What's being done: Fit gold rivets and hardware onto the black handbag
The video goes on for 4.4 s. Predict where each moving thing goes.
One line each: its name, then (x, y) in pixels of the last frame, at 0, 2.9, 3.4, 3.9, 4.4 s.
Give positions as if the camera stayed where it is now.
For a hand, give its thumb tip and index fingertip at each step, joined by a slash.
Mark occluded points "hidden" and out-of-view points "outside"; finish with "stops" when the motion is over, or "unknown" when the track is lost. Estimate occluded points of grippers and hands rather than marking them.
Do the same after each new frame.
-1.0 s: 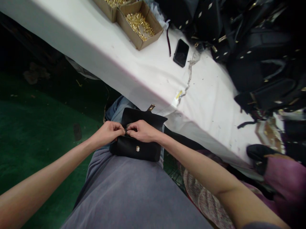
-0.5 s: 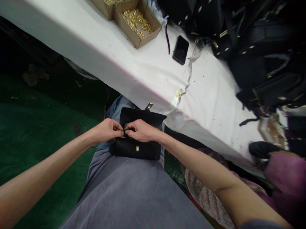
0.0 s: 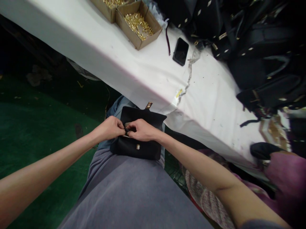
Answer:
black handbag with gold clasp: (137, 137) hidden hidden (163, 134) (161, 144)
right hand: (130, 134)/(131, 136) outside outside (146, 22)/(144, 26) (159, 132)/(153, 131)

